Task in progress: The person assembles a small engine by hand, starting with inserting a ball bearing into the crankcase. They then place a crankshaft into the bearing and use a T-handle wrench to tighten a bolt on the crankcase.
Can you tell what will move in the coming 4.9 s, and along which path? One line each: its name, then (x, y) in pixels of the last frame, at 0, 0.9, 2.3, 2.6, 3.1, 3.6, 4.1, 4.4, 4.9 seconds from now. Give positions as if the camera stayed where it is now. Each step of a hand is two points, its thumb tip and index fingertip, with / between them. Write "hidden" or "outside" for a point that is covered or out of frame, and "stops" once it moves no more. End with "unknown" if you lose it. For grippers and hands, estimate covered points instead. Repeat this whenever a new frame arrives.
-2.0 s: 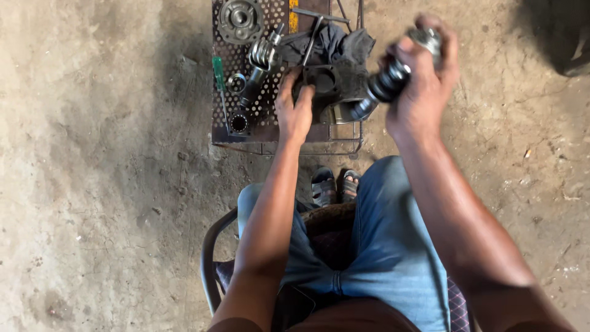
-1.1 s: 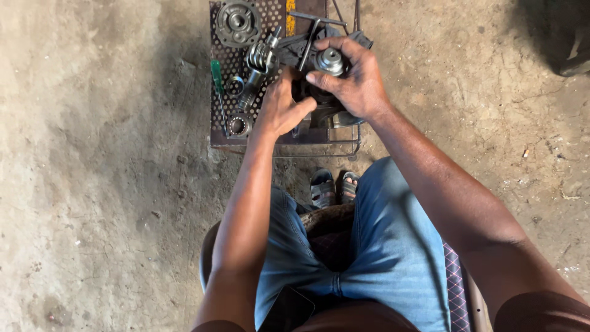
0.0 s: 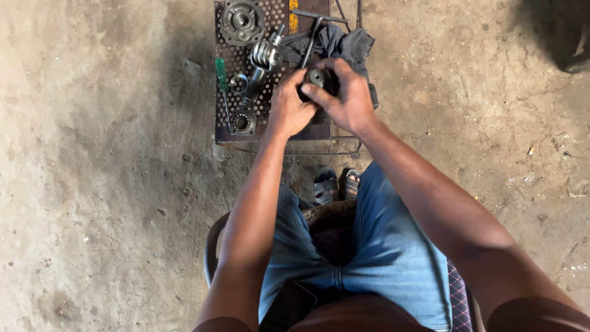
steel worm shaft: (317, 78) (313, 81) (347, 78) (342, 76) (348, 80) (339, 83) (327, 105) (327, 105) (328, 125)
dark cast metal crankcase housing: (339, 98) (341, 95) (368, 92) (367, 89) (368, 90) (362, 92) (349, 101) (353, 95) (351, 102)
left hand: (315, 99)/(312, 73) (325, 94)/(316, 78) (363, 86)/(338, 75) (357, 82)/(337, 80) (361, 92)/(339, 87) (357, 95)/(333, 56) (369, 118)/(368, 49) (365, 107)/(365, 42) (367, 106)/(346, 34)
right hand: (305, 90)/(320, 66) (371, 99)/(372, 65) (384, 102)/(391, 63) (386, 99)/(392, 61) (388, 99)/(390, 61) (387, 98)/(388, 59) (376, 96)/(385, 64) (379, 92)/(387, 55) (342, 168)/(352, 151)

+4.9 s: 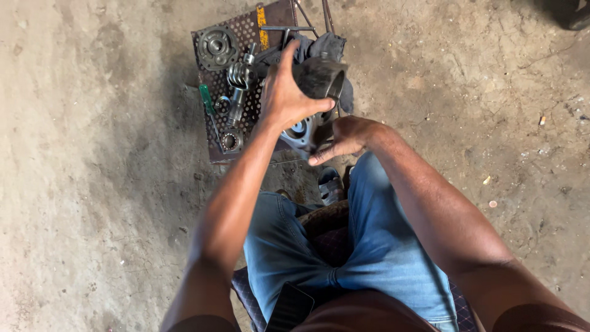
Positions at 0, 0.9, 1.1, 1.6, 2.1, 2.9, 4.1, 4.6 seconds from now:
steel worm shaft: (297, 128) (311, 118) (317, 96) (318, 100) (313, 94) (298, 102) stops
caged ball bearing: (230, 141) (230, 141) (230, 141) (230, 141) (230, 141) (225, 140) (289, 89) (298, 96)
left hand: (328, 104)/(293, 40) (277, 86)/(258, 93) (293, 105)/(282, 102) (307, 125)/(294, 120) (308, 130)/(304, 133) (228, 135)/(222, 131) (308, 100)/(285, 79) (312, 105)/(292, 87)
right hand: (314, 168)/(330, 148) (348, 60)/(332, 69) (350, 50)/(329, 71) (338, 58)/(329, 73) (325, 58)/(331, 64) (346, 60)/(357, 43) (297, 198)/(294, 180) (297, 197)/(296, 180)

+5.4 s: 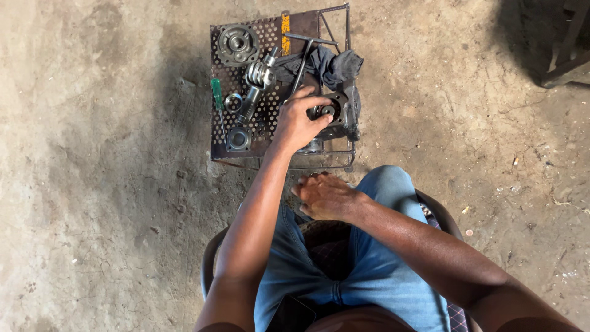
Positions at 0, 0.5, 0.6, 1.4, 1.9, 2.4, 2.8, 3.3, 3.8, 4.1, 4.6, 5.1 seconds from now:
steel bearing race ring: (234, 101) (234, 101) (234, 101) (234, 101) (236, 104) (237, 103) (232, 95) (312, 112) (330, 113) stops
left hand: (329, 119)/(328, 101) (303, 127)/(328, 122) (294, 126)/(317, 120) (235, 130)/(231, 125) (235, 117)/(238, 112) (238, 116)/(240, 111) (233, 100)/(229, 96) (304, 103)/(305, 100) (322, 104)/(318, 99) (317, 125)/(311, 104) (323, 146)/(318, 110) (323, 140)/(318, 110)
right hand: (304, 208)/(301, 192) (305, 208)/(300, 191) (304, 208)/(302, 191) (304, 214)/(298, 192) (307, 214)/(296, 191) (309, 215)/(302, 194) (309, 214)/(302, 195) (351, 108)/(352, 99) (363, 99)/(366, 91) (352, 107)/(361, 92) (358, 102)/(358, 102) (344, 108)/(357, 104)

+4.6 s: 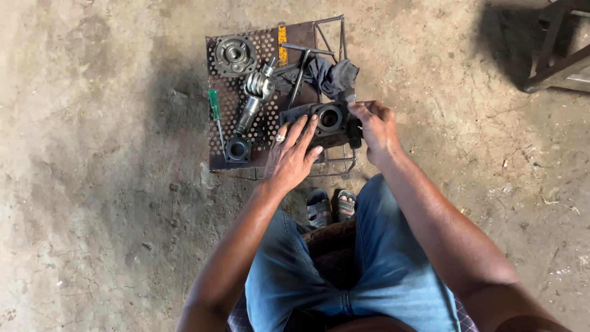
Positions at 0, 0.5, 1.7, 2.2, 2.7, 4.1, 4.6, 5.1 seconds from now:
left hand: (321, 150)/(314, 116) (320, 146)/(314, 116) (321, 102)/(317, 106) (324, 106)/(317, 104) (322, 118)/(314, 107) (340, 132)/(313, 106) (341, 129)/(315, 105) (281, 111)/(276, 110)
right hand: (352, 107)/(352, 107) (339, 114)/(351, 109) (337, 110)/(355, 111) (336, 110)/(355, 110) (337, 117)/(354, 111) (339, 114)/(354, 110) (342, 114)/(358, 111) (363, 97)/(378, 105)

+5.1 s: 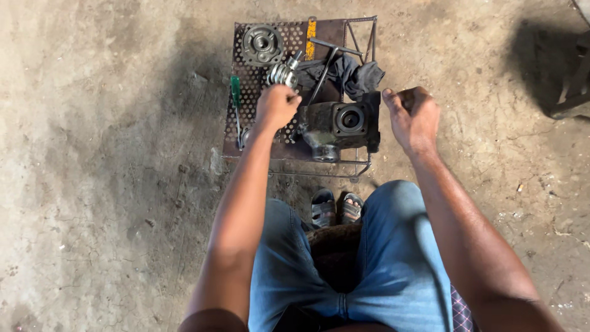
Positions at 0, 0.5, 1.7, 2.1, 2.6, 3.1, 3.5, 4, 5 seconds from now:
dark cast metal crankcase housing: (339, 125) (339, 125) (350, 120) (346, 119) stops
steel bearing race ring: (350, 119) (350, 119) (351, 109) stops
T-handle socket wrench: (321, 79) (324, 79) (419, 118) (432, 113) (420, 106) (424, 117) (420, 122) (394, 123) (407, 133)
left hand: (300, 100)/(295, 99) (312, 99)/(305, 90) (357, 118)/(350, 94) (355, 120)/(347, 96) (354, 119)/(346, 96) (354, 119)/(346, 96) (353, 120)/(346, 95) (351, 122)/(318, 71) (341, 106)/(326, 75)
right hand: (386, 93)/(398, 104) (390, 97)/(398, 101) (422, 130)/(413, 106) (429, 118)/(411, 103) (418, 112)/(398, 95) (424, 123)/(406, 109) (421, 130)/(401, 113) (398, 128)/(377, 112) (414, 143)/(391, 123)

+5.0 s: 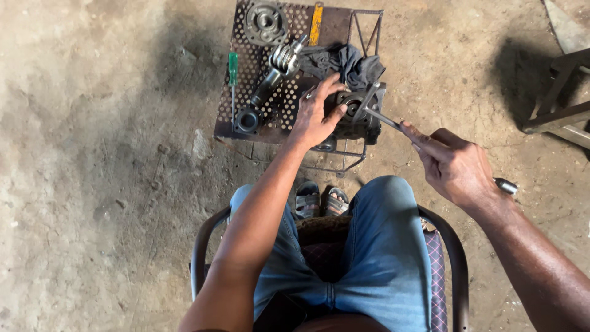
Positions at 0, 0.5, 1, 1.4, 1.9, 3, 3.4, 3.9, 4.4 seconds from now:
T-handle socket wrench: (420, 139) (428, 130) (411, 126) (421, 139) (430, 131) (428, 135) (412, 127) (423, 146) (426, 136)
right hand: (421, 150)/(403, 128) (424, 137)/(409, 115) (409, 129)/(396, 109) (419, 146)/(404, 126) (426, 138)/(412, 117) (426, 143)/(415, 119) (411, 131)/(401, 112) (421, 151)/(410, 131) (421, 144)/(417, 122)

